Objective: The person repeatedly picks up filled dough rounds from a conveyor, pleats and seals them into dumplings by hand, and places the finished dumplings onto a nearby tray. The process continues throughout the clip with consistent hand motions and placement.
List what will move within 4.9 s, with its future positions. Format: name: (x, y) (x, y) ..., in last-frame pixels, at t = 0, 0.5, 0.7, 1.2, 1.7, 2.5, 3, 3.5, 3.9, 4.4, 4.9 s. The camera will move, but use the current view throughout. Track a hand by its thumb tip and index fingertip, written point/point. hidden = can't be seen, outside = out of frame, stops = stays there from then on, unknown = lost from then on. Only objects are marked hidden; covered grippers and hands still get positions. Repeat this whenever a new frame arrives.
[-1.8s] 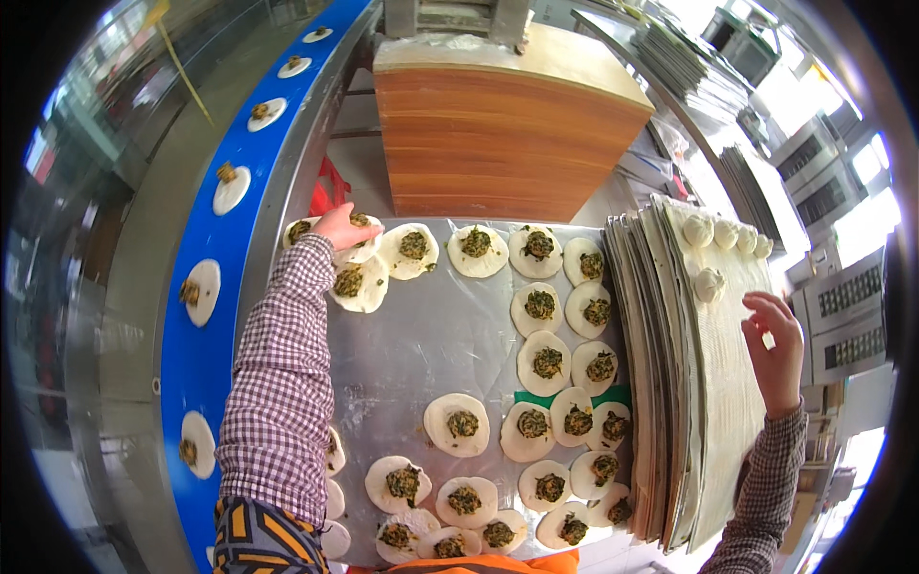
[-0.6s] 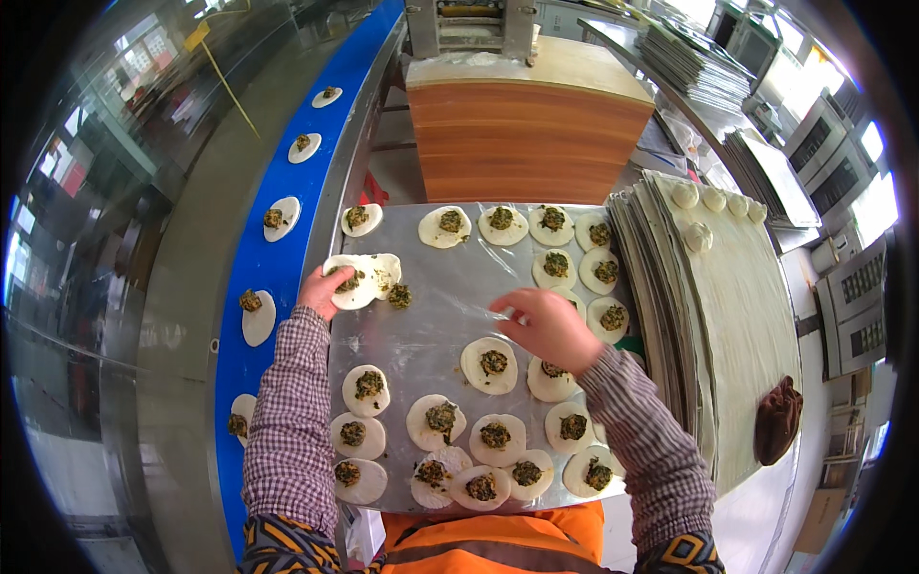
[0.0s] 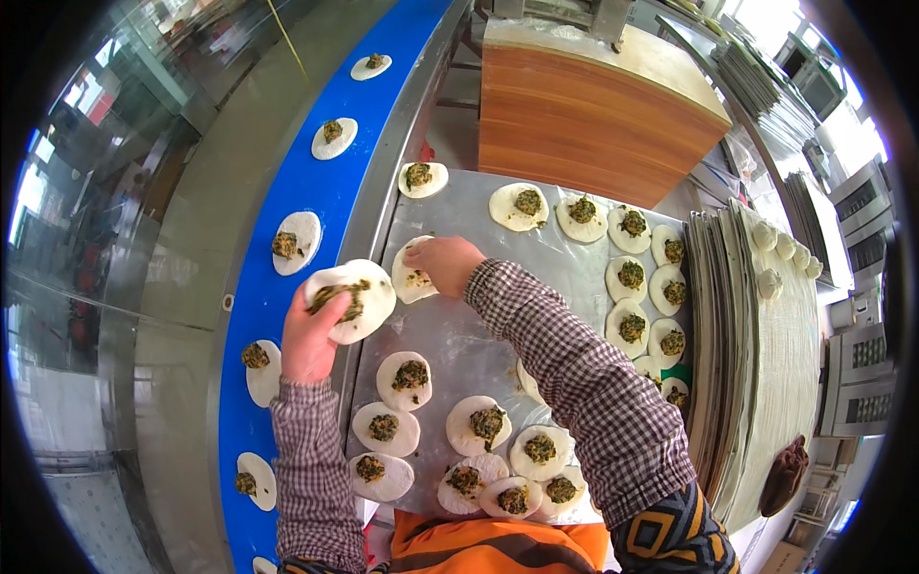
filled dough round (dumpling): (352, 300) (435, 402) (441, 434) (428, 403) (400, 390) (428, 412) (498, 454) (528, 481) (534, 484) (538, 489) (571, 506)
clump of green vegetable filling: (456, 257) (456, 257) (456, 257) (456, 257) (470, 282) (422, 261) stops
left hand: (344, 296)/(342, 272) (439, 401)/(443, 367) (444, 429)/(449, 397) (408, 391)/(427, 370) (374, 383)/(400, 364) (412, 401)/(424, 375) (494, 447)/(500, 421) (537, 480)/(538, 454) (546, 482)/(546, 456) (544, 492)/(550, 467) (577, 495)/(586, 481)
right hand: (439, 276)/(410, 263) (457, 431)/(444, 390) (465, 449)/(449, 420) (477, 310)/(470, 297) (473, 296)/(464, 269) (469, 357)/(466, 348) (549, 476)/(550, 462) (564, 473)/(567, 464) (565, 476)/(567, 471) (564, 492)/(567, 478) (777, 480)/(788, 465)

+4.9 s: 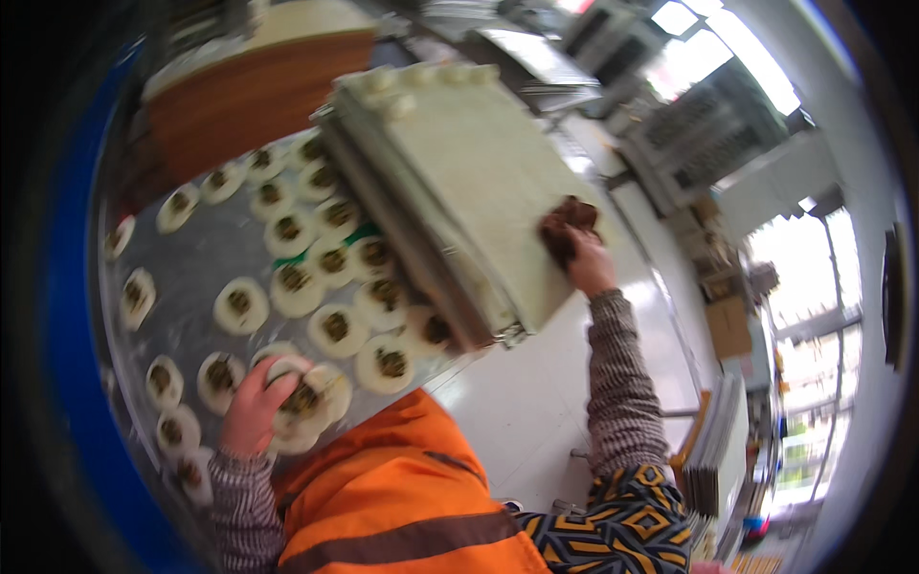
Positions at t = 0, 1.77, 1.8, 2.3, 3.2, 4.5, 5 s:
filled dough round (dumpling): (304, 393) (285, 409) (281, 404) (289, 397) (270, 372) (255, 393) (255, 397)
left hand: (293, 378)/(301, 364) (280, 395)/(281, 374) (276, 391)/(278, 372) (286, 396)/(286, 372) (210, 359)/(258, 345) (215, 388)/(255, 369) (220, 379)/(258, 376)
right hand: (580, 245)/(578, 224) (299, 385)/(294, 376) (299, 385)/(294, 376) (301, 388)/(297, 383) (286, 362)/(284, 363) (269, 389)/(259, 376) (270, 391)/(264, 378)

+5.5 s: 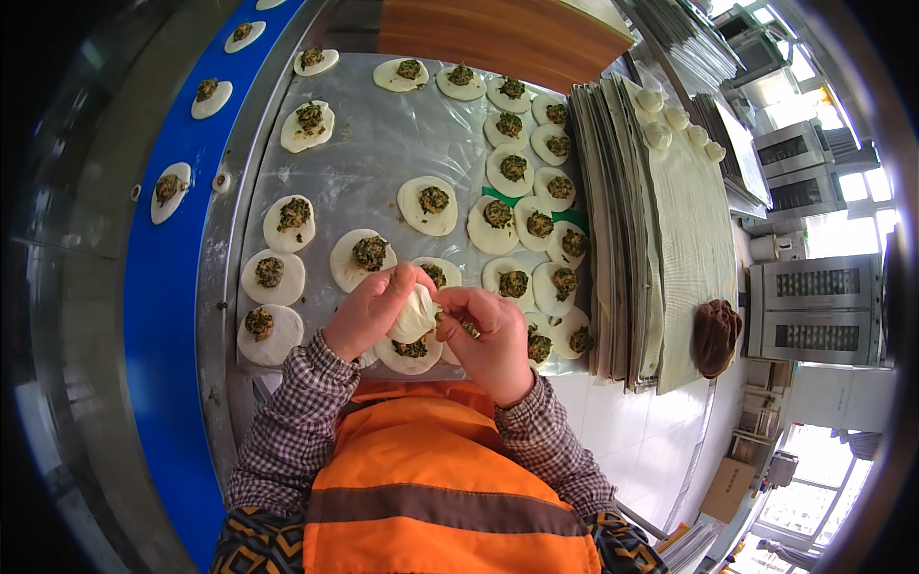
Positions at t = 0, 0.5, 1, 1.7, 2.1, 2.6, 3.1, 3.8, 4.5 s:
filled dough round (dumpling): (415, 313) (410, 312) (415, 308) (409, 254) (696, 145) (685, 153) stops
filled dough round (dumpling): (307, 126) (307, 126) (307, 126) (307, 126) (307, 126) (307, 126) (304, 140) (348, 186) (395, 270)
clump of green vegetable filling: (309, 116) (309, 116) (309, 116) (309, 116) (309, 116) (309, 116) (308, 136) (345, 178) (390, 265)
left hand: (421, 275)/(432, 288) (402, 251)/(430, 295) (385, 241)/(441, 260) (370, 173)/(424, 166) (420, 109)/(462, 123) (290, 120)/(282, 122) (317, 140)/(299, 127) (348, 172)/(353, 156) (407, 258)/(409, 242)
right hand: (441, 320)/(443, 302) (430, 325)/(431, 298) (430, 318)/(427, 300) (407, 295)/(406, 205) (683, 148)/(696, 128) (697, 163)/(715, 142) (689, 201)/(692, 179) (424, 184)/(423, 177) (429, 256)/(436, 248)

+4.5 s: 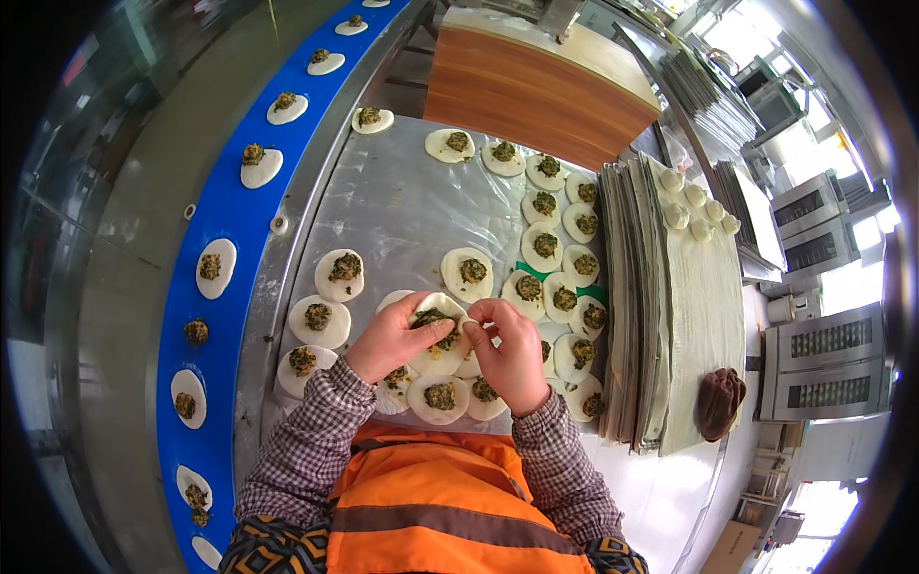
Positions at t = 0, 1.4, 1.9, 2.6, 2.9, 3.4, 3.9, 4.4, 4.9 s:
filled dough round (dumpling): (437, 331) (438, 342) (442, 350) (447, 332) (446, 337) (445, 323) (445, 327) (430, 312) (424, 323)
clump of green vegetable filling: (434, 327) (442, 339) (443, 348) (445, 331) (445, 334) (445, 322) (444, 325) (429, 309) (433, 317)
left hand: (450, 324)/(451, 309) (450, 332)/(455, 319) (451, 346)/(465, 323) (455, 327)/(458, 311) (443, 338)/(453, 319) (446, 321)/(455, 305) (443, 325)/(456, 315) (409, 283)/(438, 292) (408, 279)/(440, 310)
right hand: (468, 323)/(475, 317) (470, 340)/(473, 333) (466, 349)/(470, 338) (469, 332)/(470, 326) (469, 334)/(472, 325) (466, 329)/(466, 321) (460, 333)/(464, 325) (453, 322)/(458, 317) (443, 330)/(447, 317)

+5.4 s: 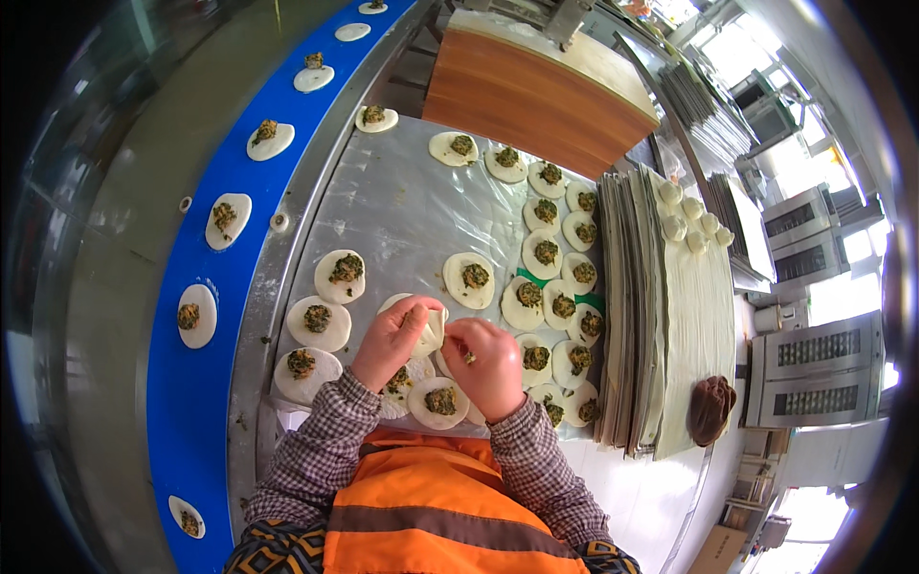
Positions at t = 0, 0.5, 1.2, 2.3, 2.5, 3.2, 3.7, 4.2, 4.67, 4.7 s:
filled dough round (dumpling): (428, 329) (414, 339) (412, 336) (397, 295) (404, 294) (436, 336) (489, 342) (722, 261) (715, 255) (715, 255)
left hand: (420, 300)/(441, 313) (405, 302)/(430, 313) (426, 336)/(432, 320) (373, 255)/(413, 278) (379, 255)/(417, 280) (410, 280)/(453, 317) (457, 270)/(493, 268) (444, 240)/(474, 263) (351, 154)/(354, 164) (350, 144)/(349, 152)
right hand: (447, 338)/(449, 327) (442, 343)/(443, 330) (430, 353)/(434, 338) (497, 287)/(496, 281) (497, 285)/(497, 279) (456, 350)/(457, 331) (484, 383)/(518, 293) (715, 261)/(722, 252) (720, 266)/(735, 257) (723, 269)/(738, 258)

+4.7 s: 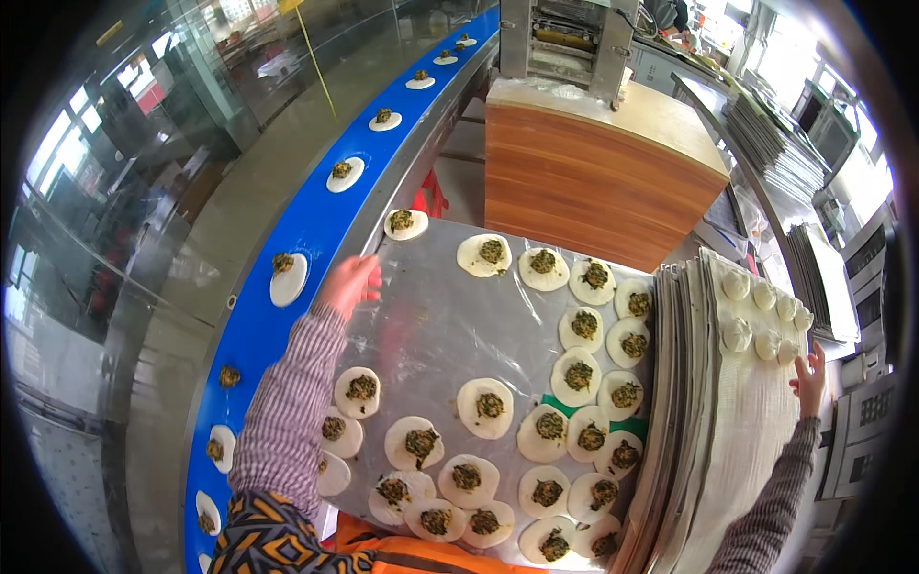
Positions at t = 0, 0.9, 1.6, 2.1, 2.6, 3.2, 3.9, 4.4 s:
filled dough round (dumpling): (406, 224) (419, 231) (419, 222) (421, 391) (412, 507) (426, 508) (427, 506) (428, 500)
left hand: (372, 258)/(376, 263) (422, 240)/(414, 218) (418, 234)/(415, 212) (406, 374)/(428, 365) (418, 494)/(426, 467) (426, 500)/(446, 484) (432, 504)/(445, 484) (434, 497)/(449, 481)
right hand: (800, 358)/(817, 341) (772, 491)/(778, 483) (743, 516)/(745, 512) (521, 433)/(525, 409) (439, 512)/(447, 503) (459, 500)/(459, 503) (452, 508)/(454, 500) (458, 509)/(464, 502)

